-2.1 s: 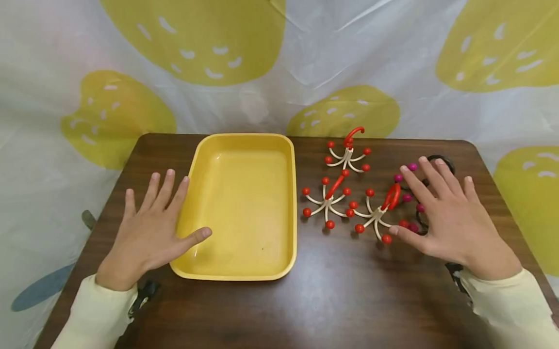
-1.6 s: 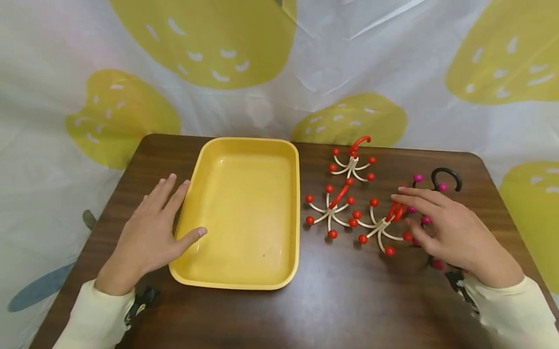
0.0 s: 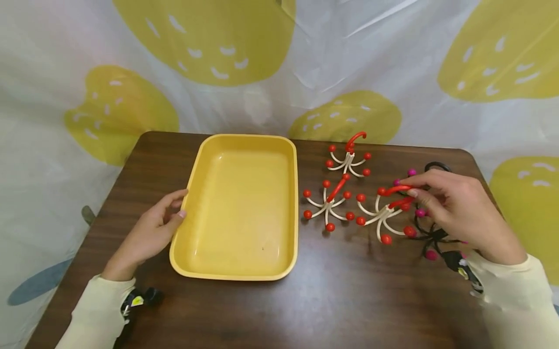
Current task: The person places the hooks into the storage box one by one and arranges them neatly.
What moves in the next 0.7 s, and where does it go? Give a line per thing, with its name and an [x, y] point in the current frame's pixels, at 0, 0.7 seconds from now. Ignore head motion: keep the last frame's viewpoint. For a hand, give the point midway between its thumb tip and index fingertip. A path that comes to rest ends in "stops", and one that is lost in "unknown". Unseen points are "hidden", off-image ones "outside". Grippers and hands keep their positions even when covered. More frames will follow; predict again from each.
red and cream multi-prong hook: [385, 210] [384, 181]
right hand: [401, 191] [404, 156]

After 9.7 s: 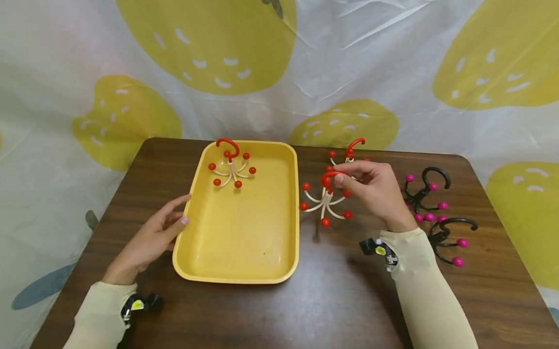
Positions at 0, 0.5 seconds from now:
red and cream multi-prong hook: [327, 196] [320, 184]
right hand: [335, 174] [328, 160]

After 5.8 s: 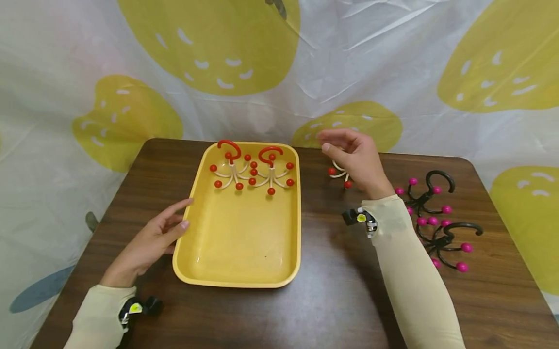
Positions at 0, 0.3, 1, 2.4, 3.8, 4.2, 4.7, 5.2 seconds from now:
red and cream multi-prong hook: [342, 172] [342, 172] [342, 172] [357, 169] [357, 170] [353, 171] [346, 173] [330, 179]
right hand: [322, 143] [335, 141] [362, 137] [362, 148] [362, 146] [360, 145] [352, 146] [336, 152]

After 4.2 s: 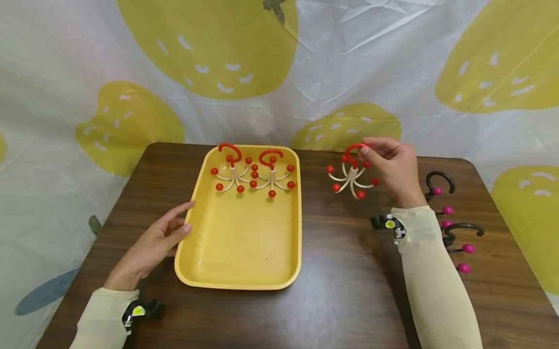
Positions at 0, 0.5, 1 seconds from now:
red and cream multi-prong hook: [352, 173] [345, 174] [330, 181]
right hand: [359, 146] [352, 148] [336, 154]

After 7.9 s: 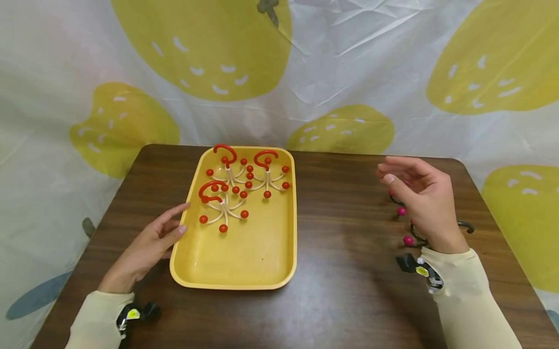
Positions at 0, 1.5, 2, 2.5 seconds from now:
right hand: [383, 170] [461, 210] [449, 223] [452, 219]

